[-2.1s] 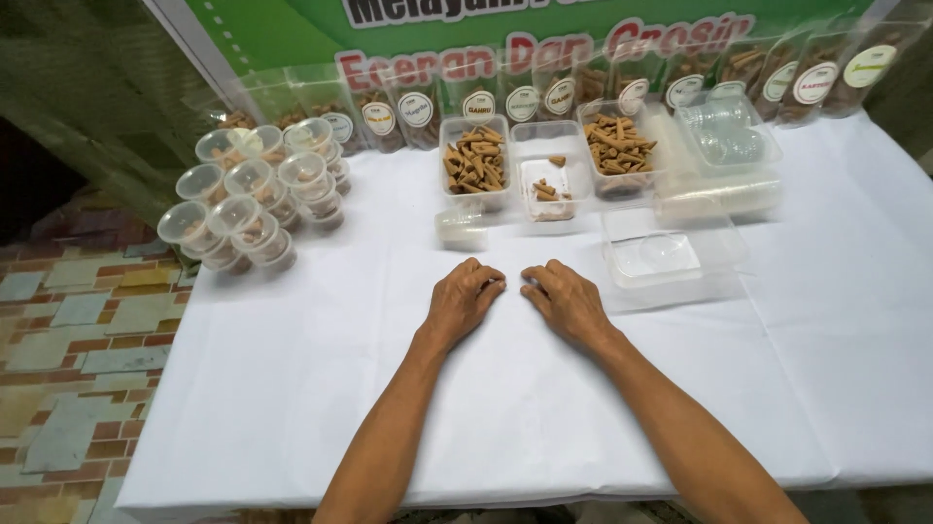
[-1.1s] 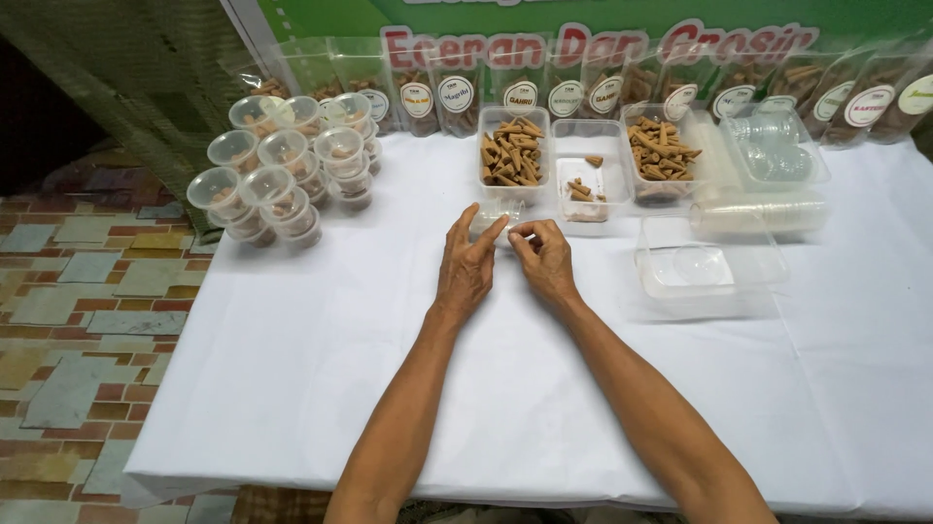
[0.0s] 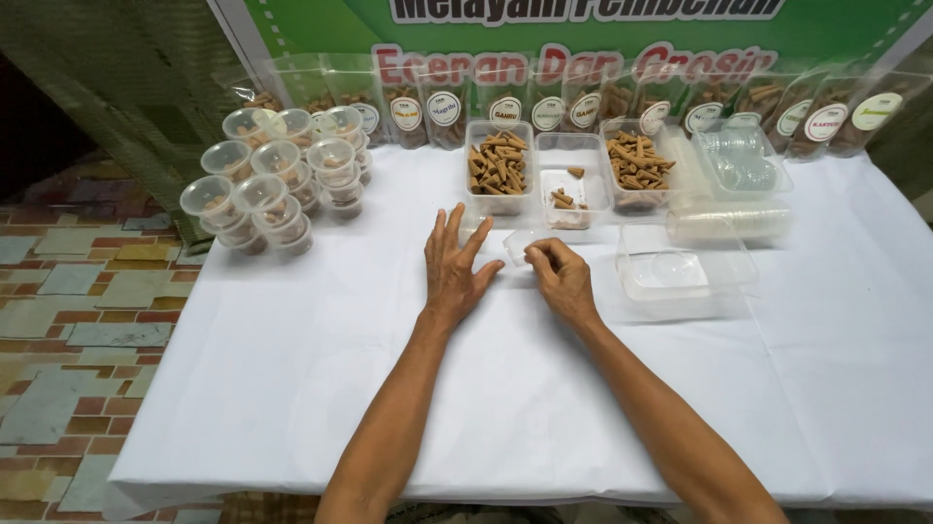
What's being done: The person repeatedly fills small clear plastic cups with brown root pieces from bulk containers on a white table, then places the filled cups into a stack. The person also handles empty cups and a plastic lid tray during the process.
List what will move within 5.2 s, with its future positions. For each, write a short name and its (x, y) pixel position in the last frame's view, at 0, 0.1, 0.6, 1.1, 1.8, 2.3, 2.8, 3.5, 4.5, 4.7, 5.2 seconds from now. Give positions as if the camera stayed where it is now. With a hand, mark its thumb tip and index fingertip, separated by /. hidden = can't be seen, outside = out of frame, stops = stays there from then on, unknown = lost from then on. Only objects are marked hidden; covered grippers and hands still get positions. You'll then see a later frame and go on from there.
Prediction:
small clear plastic cup: (520, 249) (523, 251) (510, 272) stops
stubby brown cone piece: (576, 172) (576, 172) (576, 172) (576, 172) (576, 172) (576, 172) (576, 172) hidden (522, 277) stops
left hand: (499, 263)/(493, 221) (518, 277)/(508, 225) (522, 291)/(510, 249) (528, 299)/(508, 243) (523, 297)/(507, 245) (522, 297)/(508, 247) (519, 296)/(507, 246) (517, 293)/(507, 245) (526, 298)/(512, 256) (523, 301)/(513, 259) (527, 297)/(511, 244)
right hand: (531, 251)/(526, 253) (531, 261)/(528, 260) (519, 275)/(539, 232) (525, 270)/(527, 247) (525, 267)/(525, 246) (528, 252)/(526, 241) (543, 220)/(542, 216) (567, 181)/(571, 161) (518, 275)/(517, 271) (541, 256)/(536, 246) (529, 279)/(534, 258)

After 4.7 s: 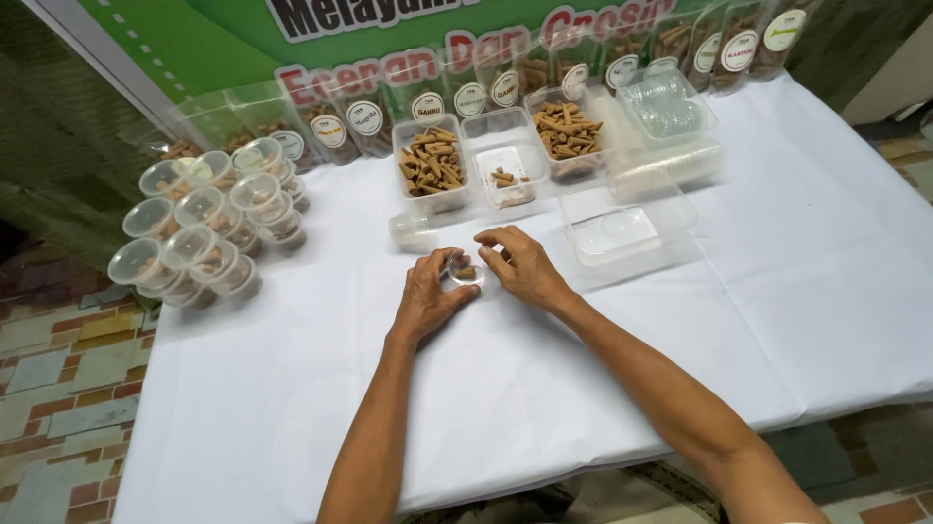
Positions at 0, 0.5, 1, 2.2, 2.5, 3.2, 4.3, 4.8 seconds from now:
slim brown cone piece: hidden hidden hidden (494, 184) (486, 210) (468, 273) stops
left hand: (479, 295)/(462, 257) (482, 291)/(457, 242) (479, 294)/(459, 246) (480, 291)/(460, 251) (482, 292)/(458, 251) (474, 289)/(452, 239) (477, 290)/(456, 248) (477, 292)/(458, 249)
right hand: (483, 249)/(478, 240) (479, 273)/(479, 252) (508, 171)/(503, 161) (498, 187)/(492, 181) (480, 265)/(476, 264) (488, 262)/(482, 243) (513, 173)/(512, 169) (506, 184)/(507, 182)

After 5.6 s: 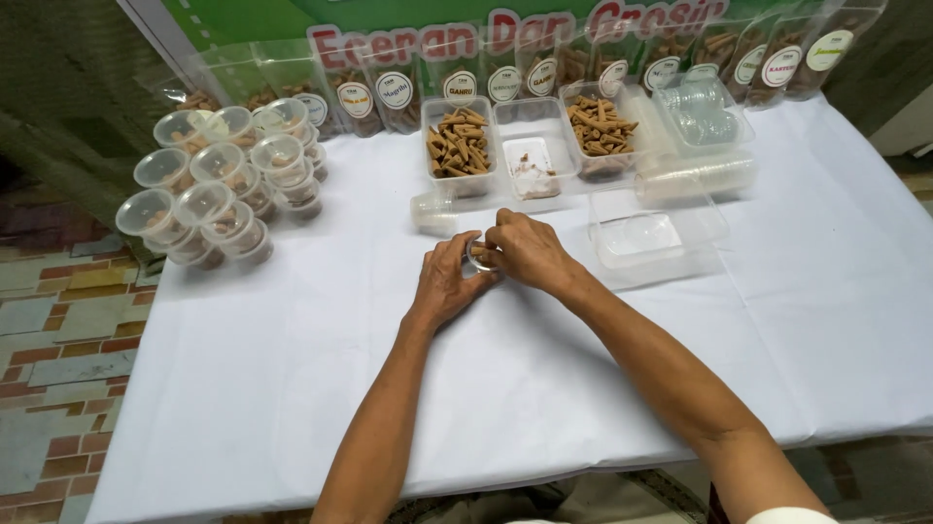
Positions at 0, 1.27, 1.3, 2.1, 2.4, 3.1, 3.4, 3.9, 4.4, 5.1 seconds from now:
slim brown cone piece: hidden hidden hidden hidden (476, 119) (486, 254) (490, 262) hidden hidden hidden
right hand: (494, 257)/(494, 250) (516, 268)/(506, 235) (520, 265)/(506, 233) (482, 134)/(471, 124) (476, 120)/(475, 113) (494, 261)/(483, 254) (508, 287)/(498, 227) (509, 275)/(512, 233) (513, 275)/(517, 235) (536, 256)/(529, 229)

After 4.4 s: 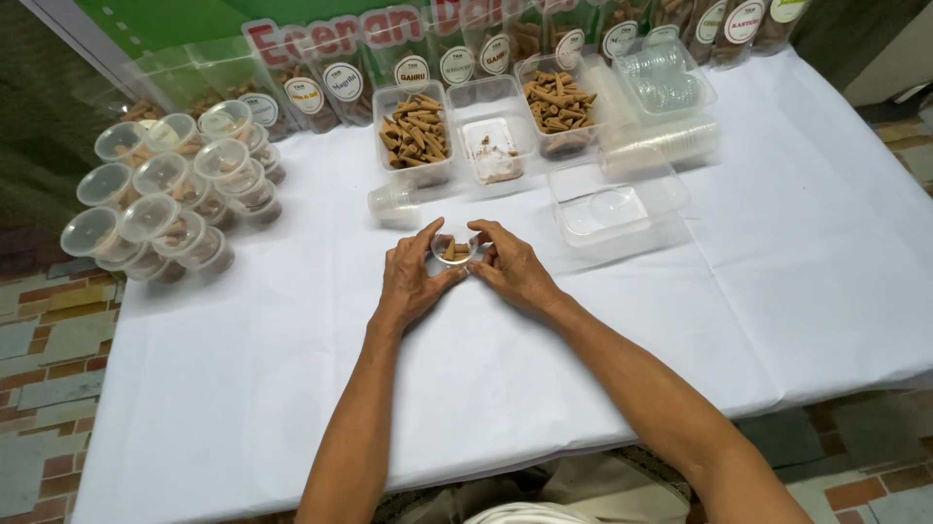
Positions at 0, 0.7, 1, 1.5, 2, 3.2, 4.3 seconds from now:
long stack of clear cups: (659, 147) (659, 147) (659, 147) (659, 147) (659, 147) (649, 156) (506, 203)
empty clear rectangular container: (618, 208) (618, 208) (633, 209) (703, 209) (804, 210) stops
right hand: (471, 265)/(471, 225) (492, 245)/(481, 217) (553, 214)/(548, 195) (636, 218)/(624, 210) (567, 166)/(612, 128) (675, 163)/(706, 129) (536, 188)/(552, 152)

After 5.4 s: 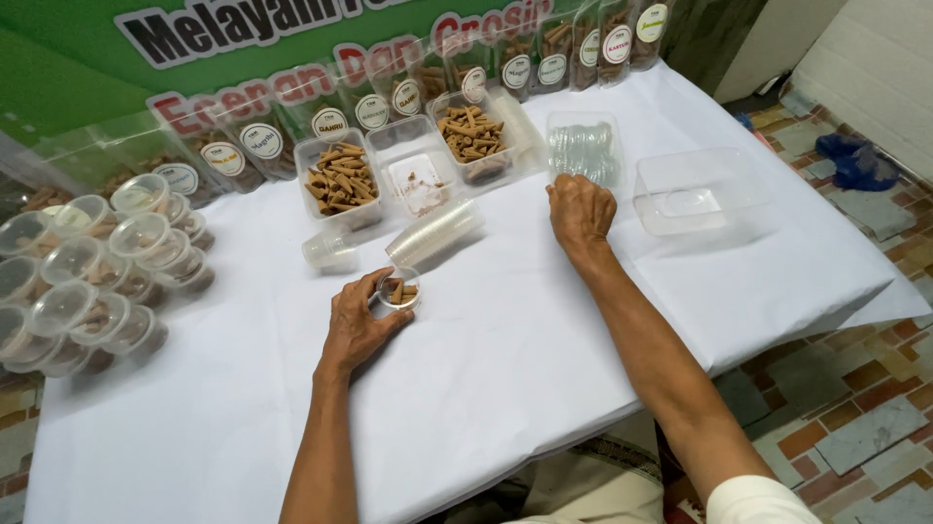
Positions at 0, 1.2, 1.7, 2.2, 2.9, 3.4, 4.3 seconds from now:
small clear plastic cup: (399, 288) (377, 297) (355, 298) stops
long stack of clear cups: (434, 233) (434, 233) (429, 230) (430, 226) (403, 230) (385, 236) (375, 235)
clear tray of plastic lids: (583, 153) (487, 259) (431, 300) (431, 300) (431, 300) (431, 300) (493, 238)
left hand: (412, 317)/(392, 275) (393, 328)/(370, 280) (373, 329)/(349, 282) stops
right hand: (552, 189)/(563, 197) (526, 215)/(522, 209) (465, 216)/(478, 193) (465, 212)/(474, 210) (442, 217)/(441, 234) (432, 230)/(434, 222) (526, 198)/(524, 182)

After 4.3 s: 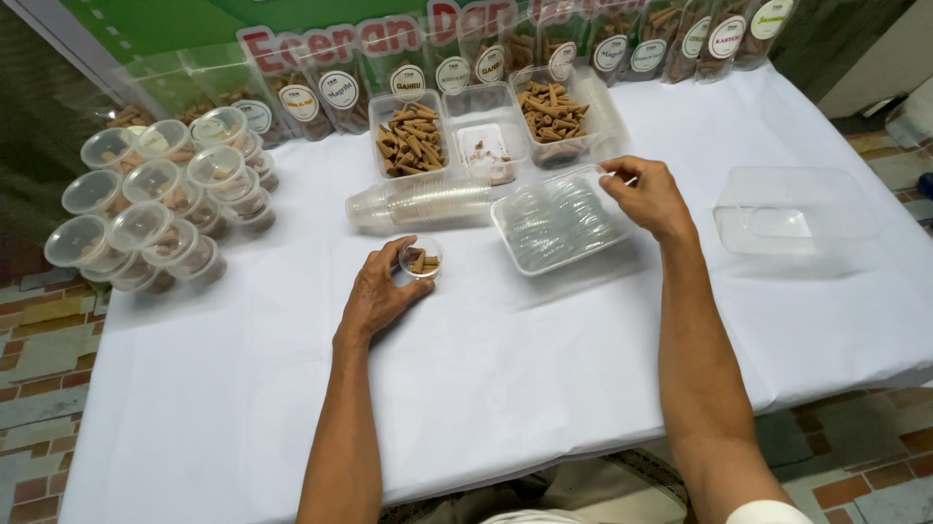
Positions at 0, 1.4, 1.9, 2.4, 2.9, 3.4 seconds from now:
empty clear rectangular container: (792, 215) (792, 215) (792, 215) (786, 206) (682, 139) (676, 134)
clear tray of plastic lids: (563, 220) (577, 199) stops
right hand: (603, 185)/(603, 168) (511, 232)/(515, 206) (638, 158)/(647, 156) (718, 197)/(722, 178) (683, 183)/(666, 172) (686, 186)/(698, 156)

